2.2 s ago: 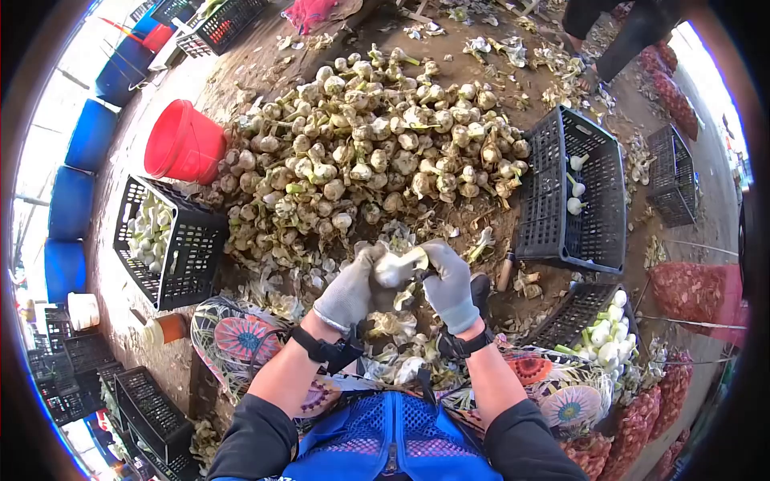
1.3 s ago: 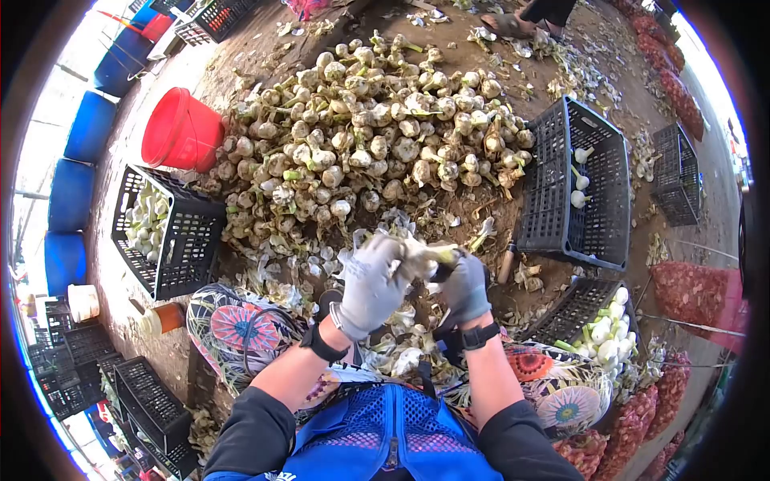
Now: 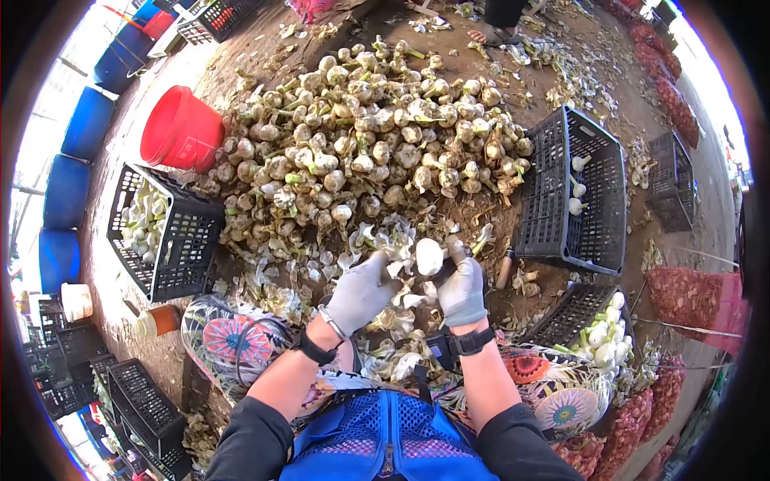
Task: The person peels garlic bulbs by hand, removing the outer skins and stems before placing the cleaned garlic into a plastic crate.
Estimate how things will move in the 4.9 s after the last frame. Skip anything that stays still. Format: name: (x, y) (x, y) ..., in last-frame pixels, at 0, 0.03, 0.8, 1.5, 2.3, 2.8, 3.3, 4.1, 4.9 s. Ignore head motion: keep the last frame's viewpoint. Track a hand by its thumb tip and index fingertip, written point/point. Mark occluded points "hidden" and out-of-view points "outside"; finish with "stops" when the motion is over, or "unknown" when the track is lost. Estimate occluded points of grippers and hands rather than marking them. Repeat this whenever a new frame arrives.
garlic bulb with stem: (428, 256) (425, 256) (513, 228) (579, 206) stops
garlic bulb with stem: (449, 178) (449, 178) (437, 181) (395, 237) (394, 259) (420, 254) (392, 248) (392, 248) (402, 267)
left hand: (401, 280)/(390, 266) (401, 278)/(388, 263) (396, 243)/(384, 239) (396, 253)/(391, 224) (378, 246)/(406, 251) (374, 252)/(381, 254) (403, 258)/(393, 241) (382, 245)/(392, 242) (381, 248)/(389, 245)
right hand: (451, 238)/(439, 251) (448, 238)/(437, 249) (449, 185)/(446, 174) (415, 243)/(408, 238) (419, 259)/(420, 233) (436, 246)/(433, 232) (417, 249)/(412, 248) (412, 256)/(407, 240) (426, 259)/(418, 250)

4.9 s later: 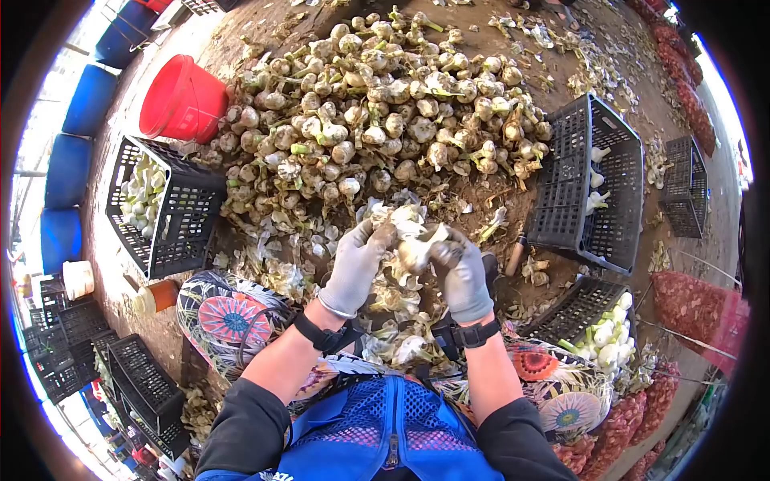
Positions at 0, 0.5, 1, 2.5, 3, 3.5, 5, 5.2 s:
garlic bulb with stem: (414, 251) (422, 238) (417, 235) (424, 234) (406, 237) (415, 244) (385, 232) (389, 232)
left hand: (392, 229)/(401, 226) (406, 245)/(401, 241) (404, 251)/(399, 251) (413, 253)/(401, 251) (385, 245)/(388, 246) (393, 244)/(394, 235) (373, 219)/(385, 212) (379, 220)/(388, 212)
right hand: (440, 244)/(431, 233) (439, 239)/(445, 221) (428, 248)/(438, 229) (437, 238)/(444, 226) (424, 259)/(418, 237) (431, 247)/(431, 228) (415, 247)/(404, 238) (414, 250)/(403, 240)

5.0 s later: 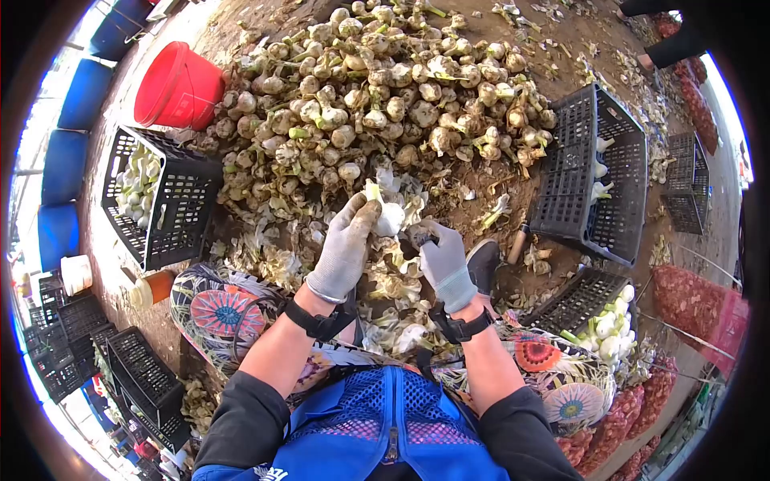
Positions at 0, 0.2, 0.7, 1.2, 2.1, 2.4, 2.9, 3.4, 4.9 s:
garlic bulb with stem: (387, 218) (392, 218) (390, 221) (386, 216) (414, 218) (621, 173) hidden hidden hidden
garlic bulb with stem: (440, 139) (440, 139) (440, 139) (440, 139) (440, 139) (440, 139) (429, 154) (405, 218) (439, 219)
left hand: (375, 204)/(387, 197) (381, 205)/(391, 197) (379, 204)/(394, 199) (367, 201)/(384, 194) (392, 209)/(404, 203) (390, 211)/(402, 218) (383, 189)/(395, 195) (415, 230)/(408, 196) (413, 248)/(414, 251)
right hand: (418, 234)/(407, 224) (418, 237)/(405, 226) (415, 240)/(402, 235) (401, 232)/(399, 230) (421, 223)/(422, 200) (561, 165)/(542, 154) (432, 157)/(437, 143) (425, 213)/(419, 205) (464, 217)/(466, 205)

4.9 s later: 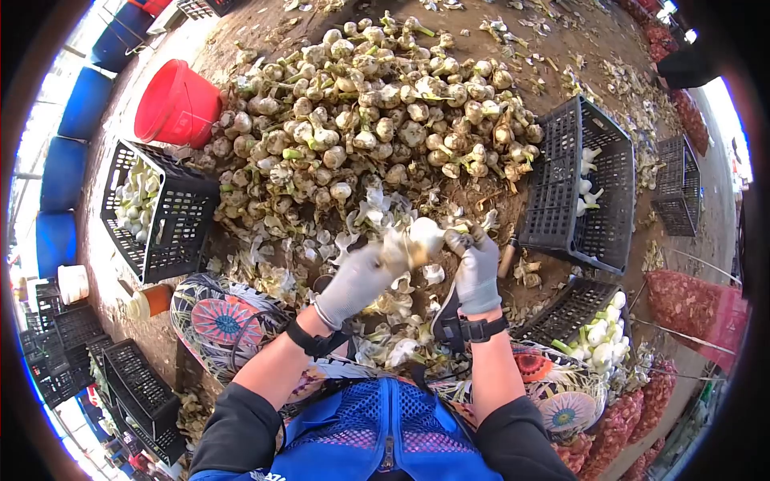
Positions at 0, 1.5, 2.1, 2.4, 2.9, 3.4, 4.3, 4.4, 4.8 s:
garlic bulb with stem: (425, 236) (399, 232) (415, 285) (407, 264) (430, 236) (403, 240) (424, 250) (424, 251) (447, 241)
left hand: (400, 263)/(401, 266) (400, 240)/(401, 219) (406, 257)/(425, 264) (392, 240)/(409, 237) (405, 255)/(389, 246) (388, 246)/(392, 232) (414, 261)/(400, 244) (412, 265)/(411, 253) (408, 275)/(399, 269)
right hand: (448, 233)/(450, 221) (428, 237)/(424, 226) (434, 248)/(428, 231) (440, 254)/(426, 231) (446, 239)/(450, 223) (427, 260)/(415, 235) (448, 231)/(444, 230) (445, 234)/(440, 233) (464, 229)/(453, 228)

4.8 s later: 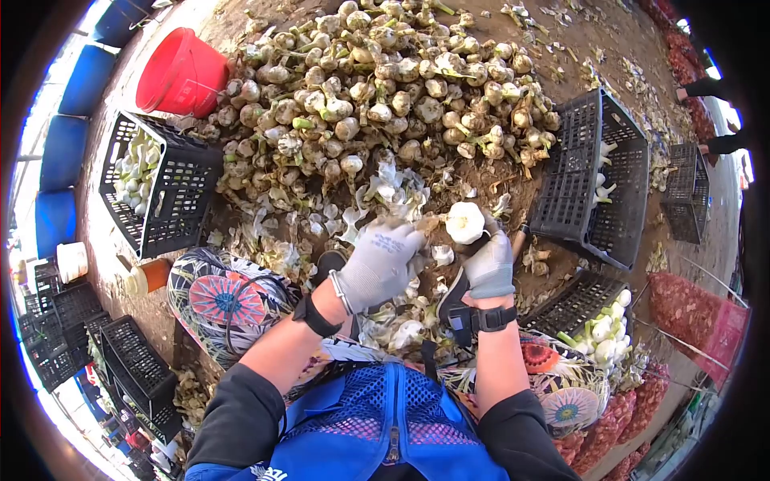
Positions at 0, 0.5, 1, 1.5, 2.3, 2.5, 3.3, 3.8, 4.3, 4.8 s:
garlic bulb with stem: (464, 222) (460, 225) (476, 209) hidden hidden hidden hidden hidden hidden hidden
garlic bulb with stem: hidden hidden hidden hidden (418, 203) (428, 211) (415, 219) (416, 212) (435, 230) (436, 218)
left hand: (423, 255)/(414, 249) (420, 235)/(415, 223) (449, 267)/(448, 266) (411, 227)/(409, 222) (425, 206)/(418, 187) (420, 207)/(422, 192) (412, 221)/(409, 193) (397, 202)/(421, 195) (412, 213)/(420, 213) (416, 231)/(409, 211)
right hand: (482, 211)/(471, 209) (482, 209)/(471, 205) (503, 202)/(505, 194) (432, 146)/(433, 131) (436, 202)/(436, 189) (447, 215)/(445, 199) (432, 226)/(430, 204) (460, 213)/(471, 185) (452, 224)/(449, 210) (459, 222)/(460, 207)

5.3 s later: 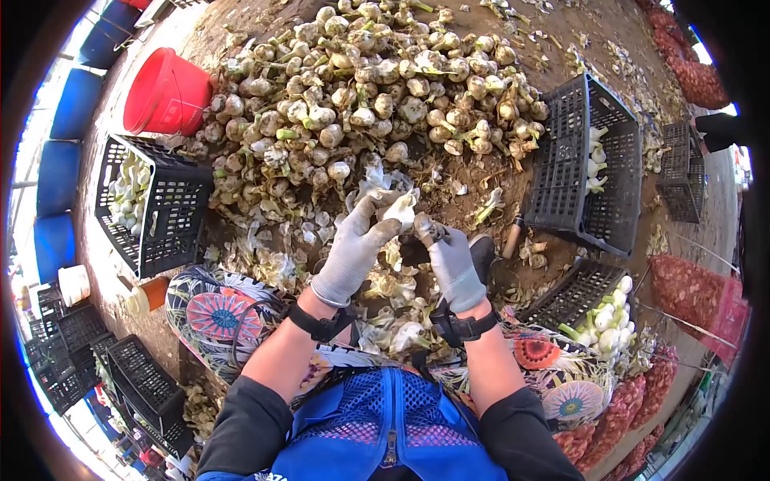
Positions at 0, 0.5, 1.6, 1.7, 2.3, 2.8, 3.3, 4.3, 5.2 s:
garlic bulb with stem: (399, 215) (396, 217) (374, 208) (373, 214) (378, 225) (372, 218) (378, 211) (532, 187) hidden
garlic bulb with stem: (396, 153) (396, 153) (396, 153) (396, 153) (396, 153) (396, 153) (396, 153) (396, 153) (371, 200)
left hand: (395, 223)/(398, 201) (396, 217)/(394, 205) (351, 202)/(362, 198) (352, 200)/(367, 196) (359, 201)/(377, 199) (353, 194)/(373, 193) (358, 202)/(372, 195) (383, 208)/(401, 207) (377, 199)/(369, 186)
right hand: (422, 220)/(413, 225) (418, 225)/(409, 232) (408, 236)/(409, 240) (421, 224)/(418, 232) (417, 209)/(427, 179) (433, 216)/(440, 192) (446, 206)/(403, 208) (552, 200)/(531, 171) (406, 186)/(401, 176)

